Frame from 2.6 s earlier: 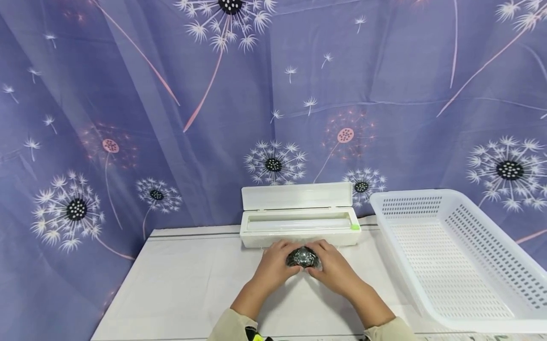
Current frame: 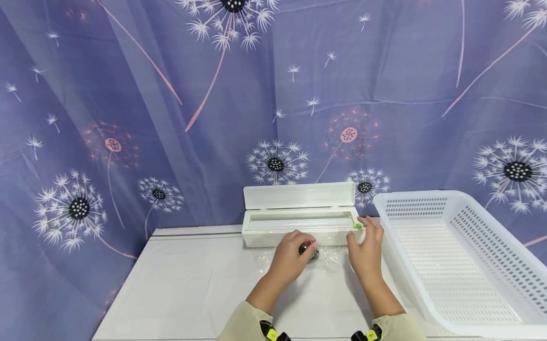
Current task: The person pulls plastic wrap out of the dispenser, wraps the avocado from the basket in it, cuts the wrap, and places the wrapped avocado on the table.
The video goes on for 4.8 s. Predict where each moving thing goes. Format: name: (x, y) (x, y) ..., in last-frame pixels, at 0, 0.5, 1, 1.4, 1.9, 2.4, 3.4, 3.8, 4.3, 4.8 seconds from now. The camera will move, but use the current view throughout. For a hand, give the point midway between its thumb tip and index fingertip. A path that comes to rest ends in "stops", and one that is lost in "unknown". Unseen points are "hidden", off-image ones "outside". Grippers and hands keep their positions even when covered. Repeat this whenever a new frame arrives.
dark green avocado: (309, 252) (303, 250) (296, 248) stops
sheet of clear plastic wrap: (315, 258) (271, 259) stops
left hand: (319, 243) (336, 234) (350, 226) (359, 226) (364, 231) (363, 232) (361, 231) stops

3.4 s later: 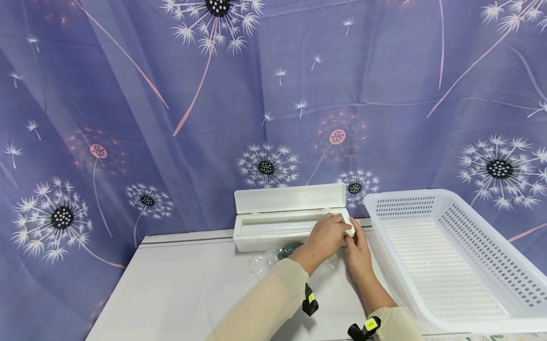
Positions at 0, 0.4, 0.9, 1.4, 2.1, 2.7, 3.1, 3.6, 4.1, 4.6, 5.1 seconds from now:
left hand: (352, 232) (351, 232) (350, 231) (348, 230) (348, 230) (346, 230) (346, 230) (345, 230) (342, 228) stops

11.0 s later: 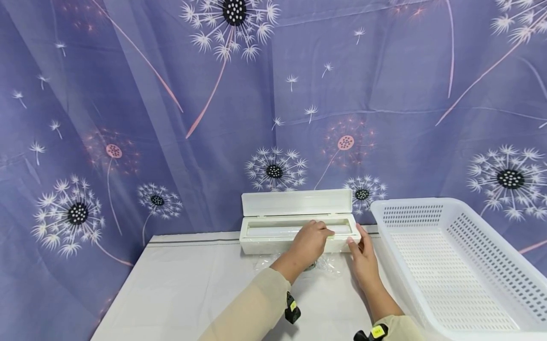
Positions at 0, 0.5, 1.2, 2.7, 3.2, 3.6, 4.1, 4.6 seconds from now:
green sliding cutter tab: (331, 235) (329, 235) (328, 235) (323, 236) stops
left hand: (333, 234) (330, 235) (328, 234) (323, 234) (322, 236) stops

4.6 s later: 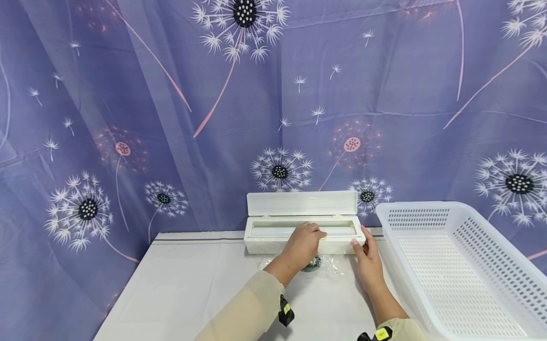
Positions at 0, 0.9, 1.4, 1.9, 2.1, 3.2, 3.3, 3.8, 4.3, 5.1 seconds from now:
green sliding cutter tab: (323, 237) (322, 237) (321, 236) (320, 237) (319, 237) (316, 236) (315, 236) (313, 236) stops
left hand: (323, 237) (321, 237) (321, 238) (320, 238) (320, 237) (316, 236) (316, 236) (313, 236) stops

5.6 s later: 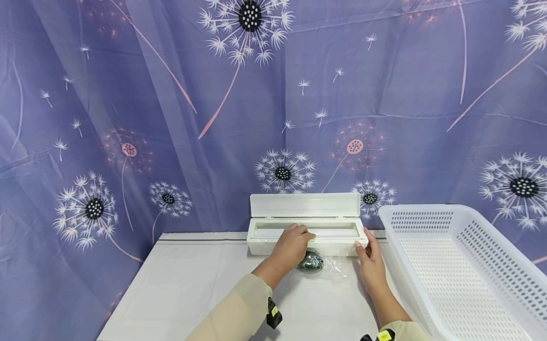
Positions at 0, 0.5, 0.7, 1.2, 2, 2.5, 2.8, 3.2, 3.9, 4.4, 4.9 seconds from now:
green sliding cutter tab: (312, 238) (311, 238) (310, 238) (309, 237) (307, 238) (306, 238) (304, 238) (301, 238) (299, 238) (297, 238) (294, 238)
left hand: (312, 238) (311, 238) (311, 238) (311, 237) (309, 238) (307, 238) (305, 238) (302, 239) (300, 241) stops

